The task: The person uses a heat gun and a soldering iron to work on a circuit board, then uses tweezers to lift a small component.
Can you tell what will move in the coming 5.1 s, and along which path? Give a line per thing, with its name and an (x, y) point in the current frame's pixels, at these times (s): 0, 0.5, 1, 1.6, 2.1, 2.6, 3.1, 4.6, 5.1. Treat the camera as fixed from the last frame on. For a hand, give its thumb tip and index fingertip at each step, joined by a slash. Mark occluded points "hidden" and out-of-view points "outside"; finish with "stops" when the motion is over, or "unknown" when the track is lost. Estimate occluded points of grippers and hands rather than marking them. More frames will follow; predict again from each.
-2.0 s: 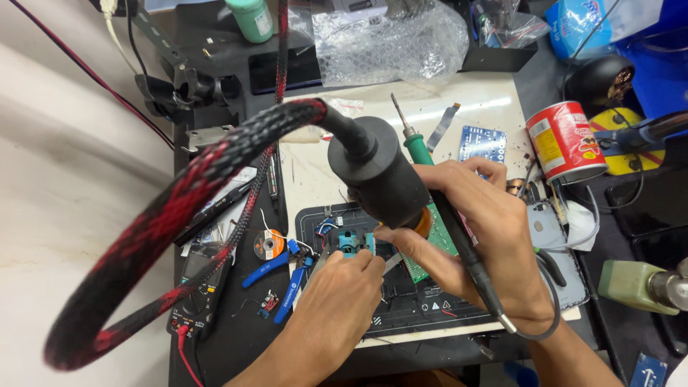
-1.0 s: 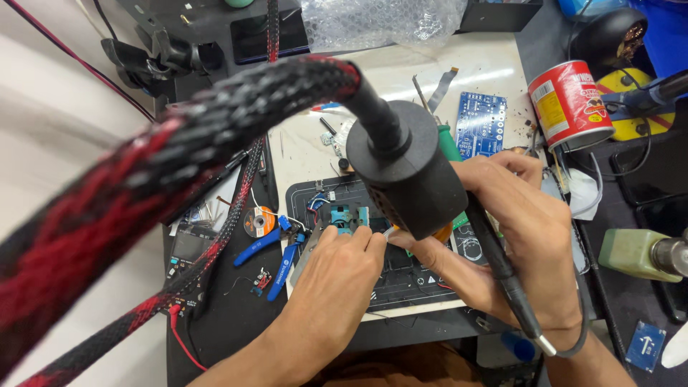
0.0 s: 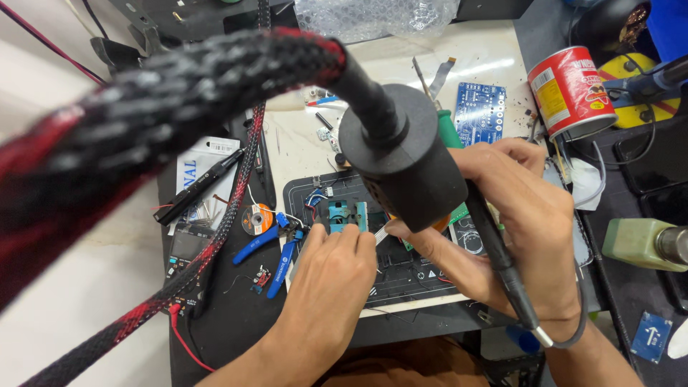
black heat gun with orange collar: (409, 163) (419, 170) (399, 197) (321, 164) (296, 171) (300, 179) (304, 178) (307, 178) (301, 180)
green and black soldering iron: (479, 212) (495, 213) (592, 227) (553, 239) (522, 273) (493, 271) (478, 268) (501, 259) (483, 259)
pliers with black and green handles: (508, 210) (508, 210) (508, 210) (508, 210) (485, 258) (454, 255) (449, 255) (460, 250) (450, 254)
metal tweezers: (382, 233) (371, 243) stops
left hand: (356, 275)/(365, 263) (388, 250)/(355, 196) (435, 256)/(381, 177) (372, 218)/(360, 190) (351, 212)/(345, 169) (363, 228)/(365, 211) (365, 224)/(365, 199) (362, 225)/(363, 197) (359, 228)/(366, 221)
right hand: (393, 227)/(431, 173) (408, 226)/(442, 167) (519, 203)/(532, 175) (502, 256)/(541, 233) (485, 294)/(509, 272) (451, 278)/(481, 274) (439, 272)/(465, 268) (457, 269)/(485, 256) (442, 273)/(473, 264)

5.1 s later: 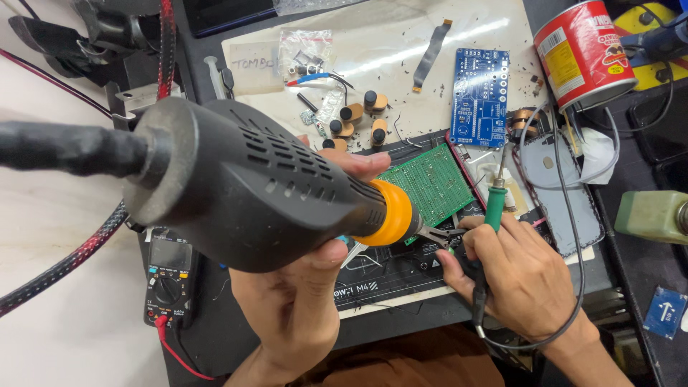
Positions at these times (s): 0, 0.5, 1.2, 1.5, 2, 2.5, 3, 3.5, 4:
black heat gun with orange collar: (263, 187) (276, 186) (272, 185) (278, 187) (272, 182) (264, 187) (257, 196) (262, 197) (262, 199)
green and black soldering iron: (487, 242) (511, 239) (490, 240) (494, 248) (568, 222) (517, 288) (505, 292) (502, 301) (486, 302)
pliers with black and green handles: (451, 240) (469, 229) (458, 238) (460, 239) (502, 207) (505, 213) stops
left hand: (340, 242)/(348, 231) (345, 232)/(350, 201) (350, 238)/(362, 228) (355, 237)/(361, 223) (352, 234)/(353, 203) (332, 232)/(343, 183) (328, 238)/(323, 168) (334, 240)/(332, 178) (331, 243)/(313, 161)
right hand: (442, 258)/(476, 248) (461, 250)/(499, 244) (448, 254)/(480, 247) (455, 249)/(484, 245) (515, 219)/(543, 235) (475, 270)/(479, 253) (464, 274)/(468, 256) (461, 278)/(462, 261) (452, 278)/(453, 261)

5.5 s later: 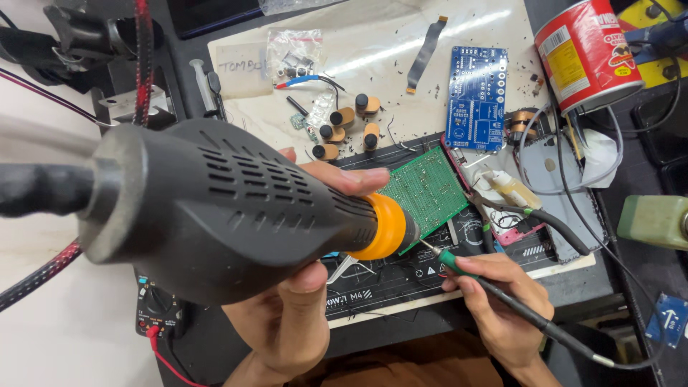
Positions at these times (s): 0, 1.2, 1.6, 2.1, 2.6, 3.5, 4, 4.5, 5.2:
black heat gun with orange collar: (234, 211) (245, 207) (241, 206) (243, 202) (242, 200) (235, 194) (238, 193) stops
green and black soldering iron: (502, 298) (493, 309) (487, 310) stops
left hand: (306, 264)/(286, 164) (320, 254)/(310, 174) (316, 257)/(306, 174) (316, 253)/(330, 194) (315, 249)/(325, 190) (292, 248)/(274, 155) (297, 249)/(278, 157) (299, 245)/(304, 175) (300, 244)/(298, 167)
right hand: (464, 277)/(464, 261) (454, 281)/(465, 267) (454, 283)/(461, 267) (448, 286)/(457, 270) (448, 284)/(456, 269) (447, 287)/(458, 272) (449, 286)/(458, 271) (452, 284)/(462, 271) (452, 280)/(461, 264)

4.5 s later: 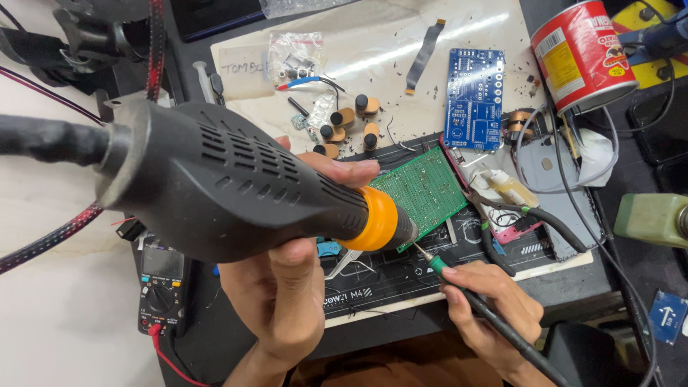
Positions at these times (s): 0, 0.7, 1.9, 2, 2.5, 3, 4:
black heat gun with orange collar: (242, 185) (241, 185) (239, 185) (239, 187) (238, 184) (242, 184) (262, 189)
green and black soldering iron: (484, 309) (482, 307) (488, 308) (489, 308) (495, 307) (489, 305) (547, 253)
left hand: (294, 234)/(299, 171) (295, 234)/(294, 164) (292, 233)/(276, 157) (291, 231)/(276, 156) (291, 233)/(269, 153) (294, 233)/(277, 154) (318, 237)/(294, 161)
right hand: (449, 282)/(458, 269) (449, 277)/(457, 262) (453, 277)/(460, 262) (453, 277)/(458, 262) (456, 274)/(465, 262) (452, 274)/(460, 260) (485, 250)/(501, 205)

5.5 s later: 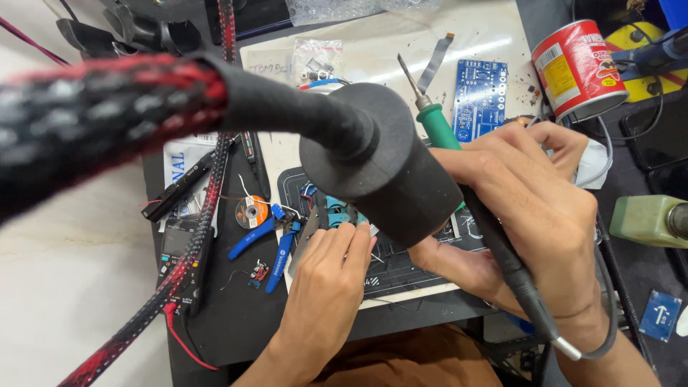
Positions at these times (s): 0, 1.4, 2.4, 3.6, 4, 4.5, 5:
black heat gun with orange collar: (385, 169) (388, 165) (368, 130) (354, 136) stops
green and black soldering iron: (480, 215) (483, 210) (454, 184) (440, 180) stops
left hand: (372, 249)/(367, 230) (372, 261)/(380, 246) (369, 234)/(354, 239) (368, 232)/(350, 235) stops
right hand: (408, 220)/(427, 171) (409, 217)/(431, 159) (388, 191)/(409, 139) (383, 201)/(394, 138) (385, 199)/(391, 136) (380, 203)/(394, 137) (378, 201)/(392, 139)

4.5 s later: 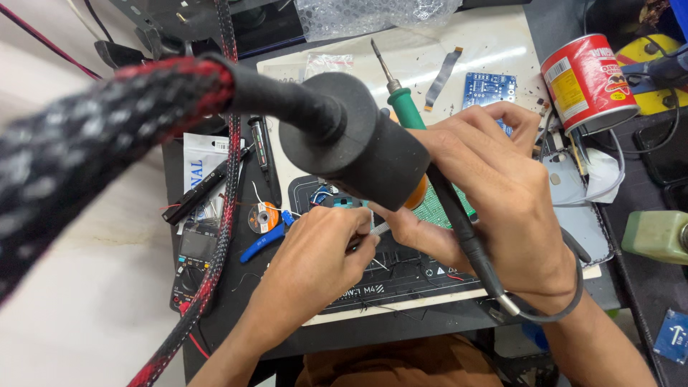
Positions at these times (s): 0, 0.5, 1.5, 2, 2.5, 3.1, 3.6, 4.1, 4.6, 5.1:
black heat gun with orange collar: (361, 145) (361, 144) (358, 137) (359, 136) (361, 137) (364, 137) (365, 133) (364, 129) (369, 125) (373, 120)
metal tweezers: (376, 231) (377, 229) (377, 229) (377, 230) (378, 230) (370, 218) (369, 219) (375, 224) stops
left hand: (375, 240)/(360, 241) (375, 239)/(356, 241) (374, 242)/(355, 243) (373, 241)/(351, 245) (376, 242)/(356, 243) (367, 231)/(353, 226) (366, 229)/(352, 224) (375, 234)/(356, 237) (374, 231)/(354, 232) (375, 229)/(357, 231)

